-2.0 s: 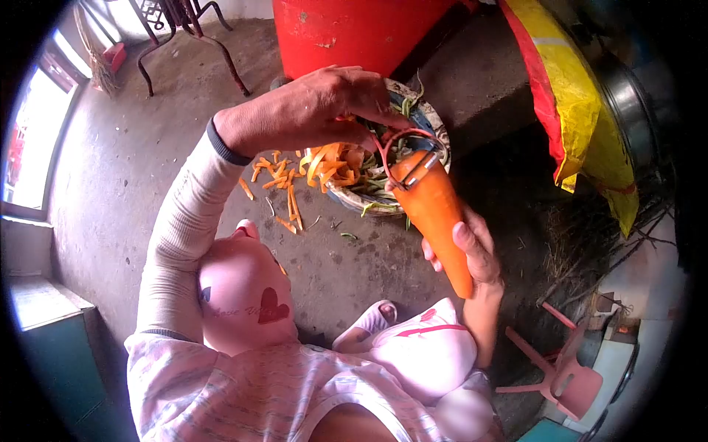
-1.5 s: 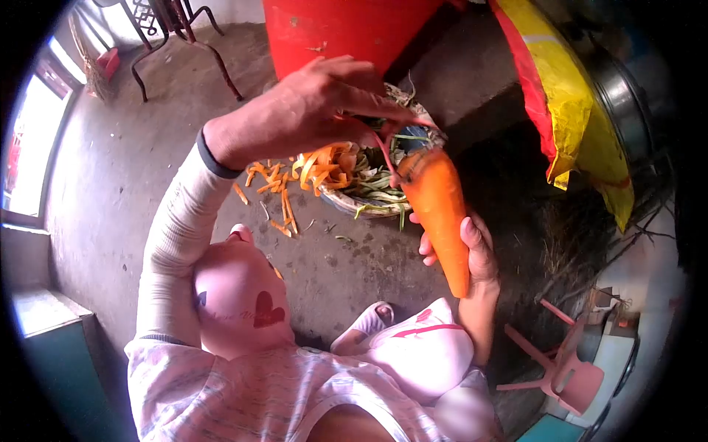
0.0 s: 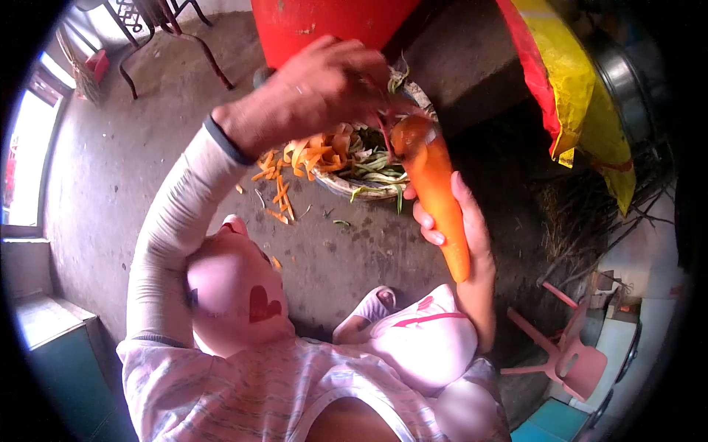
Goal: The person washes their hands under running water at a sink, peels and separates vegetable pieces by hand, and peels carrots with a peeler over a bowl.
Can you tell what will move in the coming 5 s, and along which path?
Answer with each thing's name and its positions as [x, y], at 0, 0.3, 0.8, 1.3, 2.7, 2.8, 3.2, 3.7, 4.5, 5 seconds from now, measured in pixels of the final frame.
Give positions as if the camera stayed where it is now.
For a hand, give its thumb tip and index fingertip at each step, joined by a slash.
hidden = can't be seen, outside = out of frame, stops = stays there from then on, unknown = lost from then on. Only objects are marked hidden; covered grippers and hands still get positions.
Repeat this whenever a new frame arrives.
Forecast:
large orange carrot: [435, 190] [442, 184] [437, 188] [435, 191] [436, 193] [438, 191] [441, 194] [464, 190] [439, 199] [433, 187]
pink Y-shaped peeler: [395, 124] [378, 94] [342, 73] [397, 139] [345, 77] [357, 87] [406, 144] [359, 79] [421, 172] [393, 127]
left hand: [368, 125]/[412, 112] [359, 99]/[392, 69] [331, 76]/[357, 51] [374, 143]/[413, 127] [328, 79]/[357, 55] [340, 89]/[372, 61] [381, 144]/[414, 133] [339, 86]/[365, 55] [387, 162]/[433, 154] [371, 127]/[411, 111]
right hand: [463, 172]/[415, 178] [471, 165]/[423, 172] [465, 166]/[419, 173] [461, 169]/[417, 174] [469, 172]/[413, 175] [470, 169]/[415, 171] [470, 166]/[421, 167] [483, 169]/[422, 162] [460, 168]/[423, 159] [464, 159]/[417, 155]

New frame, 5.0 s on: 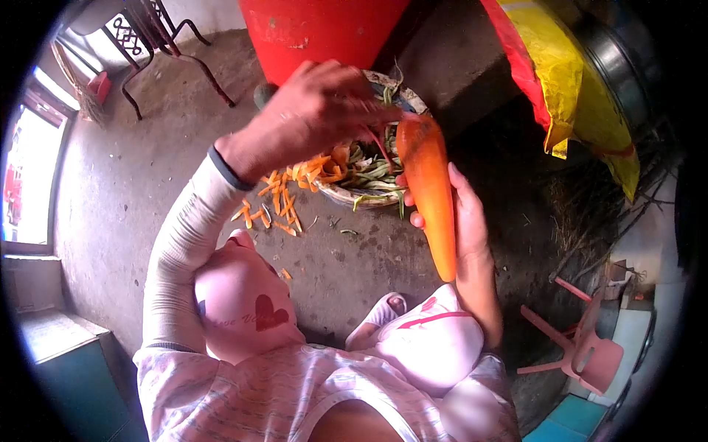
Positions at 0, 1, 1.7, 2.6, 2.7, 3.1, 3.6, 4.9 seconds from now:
large orange carrot: [429, 190] [419, 194] [428, 193] [435, 208] [431, 202] [433, 193] [421, 194] [449, 223]
pink Y-shaped peeler: [383, 135] [330, 93] [396, 153] [419, 192] [411, 178] [342, 102] [369, 119] [342, 117]
left hand: [363, 137]/[399, 118] [326, 104]/[352, 81] [369, 151]/[412, 137] [390, 186]/[434, 177] [381, 170]/[422, 164] [325, 99]/[351, 73] [346, 129]/[380, 92] [327, 122]/[358, 91]
right hand: [457, 160]/[412, 160] [441, 169]/[402, 180] [451, 162]/[410, 164] [451, 158]/[414, 166] [448, 165]/[410, 173] [463, 161]/[413, 166] [434, 203]/[416, 164] [461, 270]/[413, 193]

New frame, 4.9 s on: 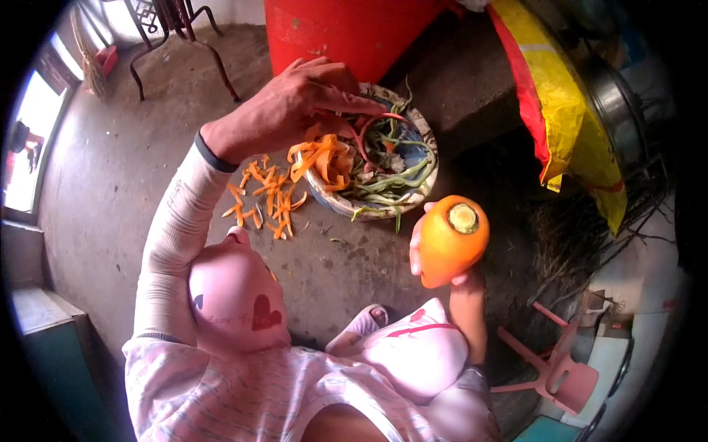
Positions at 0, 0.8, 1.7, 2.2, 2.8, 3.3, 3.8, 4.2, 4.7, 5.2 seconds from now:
large orange carrot: [451, 240] [425, 227] [418, 249] [415, 249] [413, 249] [427, 249] [494, 230] [455, 224] [490, 217] [428, 247]
pink Y-shaped peeler: [367, 130] [345, 114] [385, 216] [376, 187] [376, 186] [376, 162] [375, 148] [383, 135] [343, 96] outside
left hand: [352, 133]/[386, 109] [332, 119]/[368, 97] [368, 217]/[410, 205] [357, 187]/[398, 170] [356, 182]/[399, 171] [357, 170]/[394, 151] [354, 151]/[373, 130] [362, 150]/[371, 122] [345, 101]/[349, 79] outside
right hand: [461, 283]/[418, 209] [419, 259]/[426, 198] [411, 278]/[418, 217] [415, 273]/[422, 218] [425, 271]/[427, 220] [428, 267]/[447, 217] [482, 265]/[489, 189] [492, 218]/[426, 181] [527, 217]/[459, 177] [460, 229]/[391, 219]

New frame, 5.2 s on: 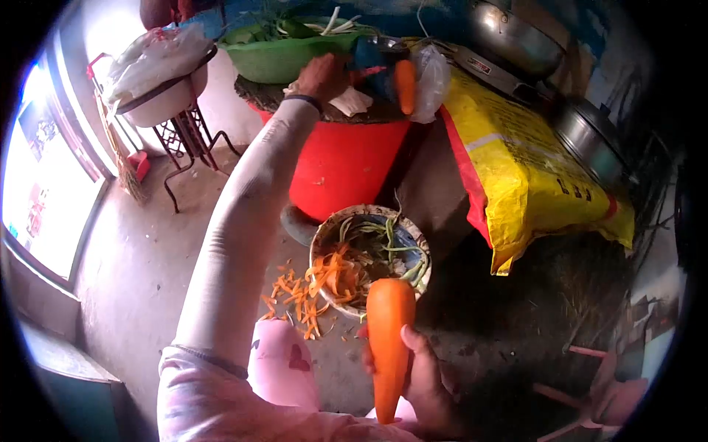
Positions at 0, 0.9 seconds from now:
large orange carrot: [391, 340] [404, 328]
left hand: [358, 70]/[351, 63] [346, 269]/[347, 265]
right hand: [407, 327]/[367, 324] [398, 334]/[396, 312]

